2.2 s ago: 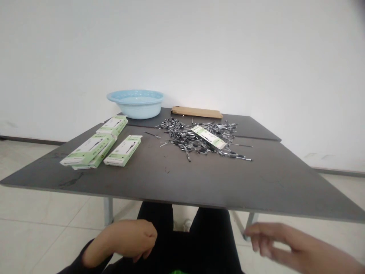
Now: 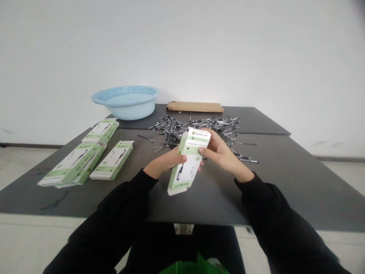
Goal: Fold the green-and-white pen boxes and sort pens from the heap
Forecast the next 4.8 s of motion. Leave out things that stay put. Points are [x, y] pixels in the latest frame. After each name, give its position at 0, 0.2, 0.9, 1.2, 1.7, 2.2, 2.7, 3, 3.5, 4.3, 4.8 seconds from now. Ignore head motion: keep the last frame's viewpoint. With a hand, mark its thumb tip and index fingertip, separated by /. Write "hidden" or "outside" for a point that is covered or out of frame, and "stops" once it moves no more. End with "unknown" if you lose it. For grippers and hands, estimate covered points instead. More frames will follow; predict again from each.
green-and-white pen box: [188, 161] [187, 162] [193, 150] [194, 151] [194, 154] [186, 141] [188, 139] [193, 152] [190, 158] [191, 160] [192, 163]
left hand: [185, 158]/[201, 155] [180, 154]/[203, 153] [200, 169]/[195, 137] [198, 168]/[192, 138] [205, 171]/[192, 139] [197, 153]/[177, 129] [189, 151]/[179, 129] [188, 148]/[187, 126] [183, 148]/[180, 133] [186, 155]/[188, 143] [186, 158]/[187, 146]
right hand: [198, 149]/[197, 135] [197, 153]/[196, 145] [209, 153]/[201, 141] [204, 146]/[202, 138] [193, 154]/[185, 146] [204, 144]/[195, 137] [188, 155]/[193, 131] [203, 142]/[210, 122] [195, 148]/[203, 134] [206, 146]/[204, 145] [206, 149]/[199, 142]

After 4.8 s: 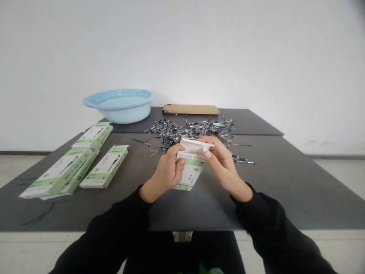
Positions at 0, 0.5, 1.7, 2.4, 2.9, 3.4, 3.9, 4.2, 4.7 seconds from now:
green-and-white pen box: [190, 167] [192, 167] [194, 167] [194, 169] [188, 174] [187, 172] [187, 171] [187, 170] [191, 157]
left hand: [183, 162]/[184, 149] [186, 163]/[186, 146] [191, 164]/[190, 142] [191, 165]/[192, 142] [186, 163]/[185, 143] [179, 162]/[184, 148] [179, 162]/[186, 149] [179, 160]/[187, 152] [139, 148]/[153, 139]
right hand: [204, 153]/[197, 145] [205, 148]/[198, 145] [199, 155]/[194, 153] [201, 156]/[190, 152] [193, 169]/[181, 154] [198, 168]/[199, 150] [197, 167]/[201, 154] [196, 166]/[200, 158] [201, 166]/[199, 152]

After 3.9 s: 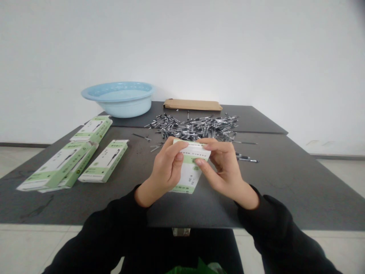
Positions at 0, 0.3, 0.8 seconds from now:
green-and-white pen box: [189, 168] [189, 167] [194, 153]
left hand: [181, 159]/[189, 145] [180, 157]/[190, 149] [138, 143]/[153, 133]

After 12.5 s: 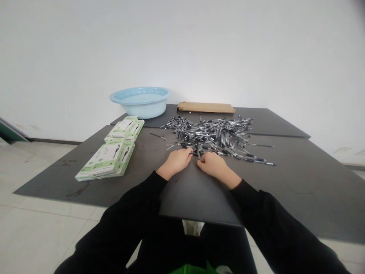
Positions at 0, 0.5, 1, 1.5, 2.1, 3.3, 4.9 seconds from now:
black-and-clear pen: [190, 153] [185, 149] [176, 149] [172, 148] [171, 147] [172, 179] hidden
black-and-clear pen: [199, 155] [204, 149] [189, 150] [185, 148] [192, 146] [191, 156] [192, 155]
left hand: [191, 155]/[193, 154] [192, 146]/[193, 149] [177, 136]/[179, 143] [176, 137]/[175, 144] [181, 138]/[178, 143] [191, 144]/[188, 150] unknown
right hand: [199, 162]/[203, 167] [204, 153]/[210, 162] [190, 149]/[194, 157] [185, 148]/[192, 150] [194, 142]/[196, 147] [192, 141]/[189, 145] [196, 157]/[196, 157]

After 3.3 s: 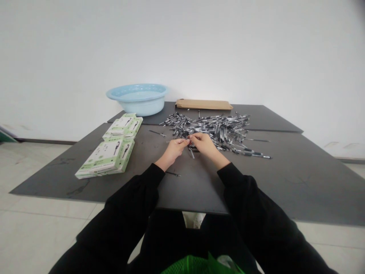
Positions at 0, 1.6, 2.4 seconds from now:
right hand: [191, 136]/[188, 140] [195, 153]/[196, 153] [188, 147]/[191, 151]

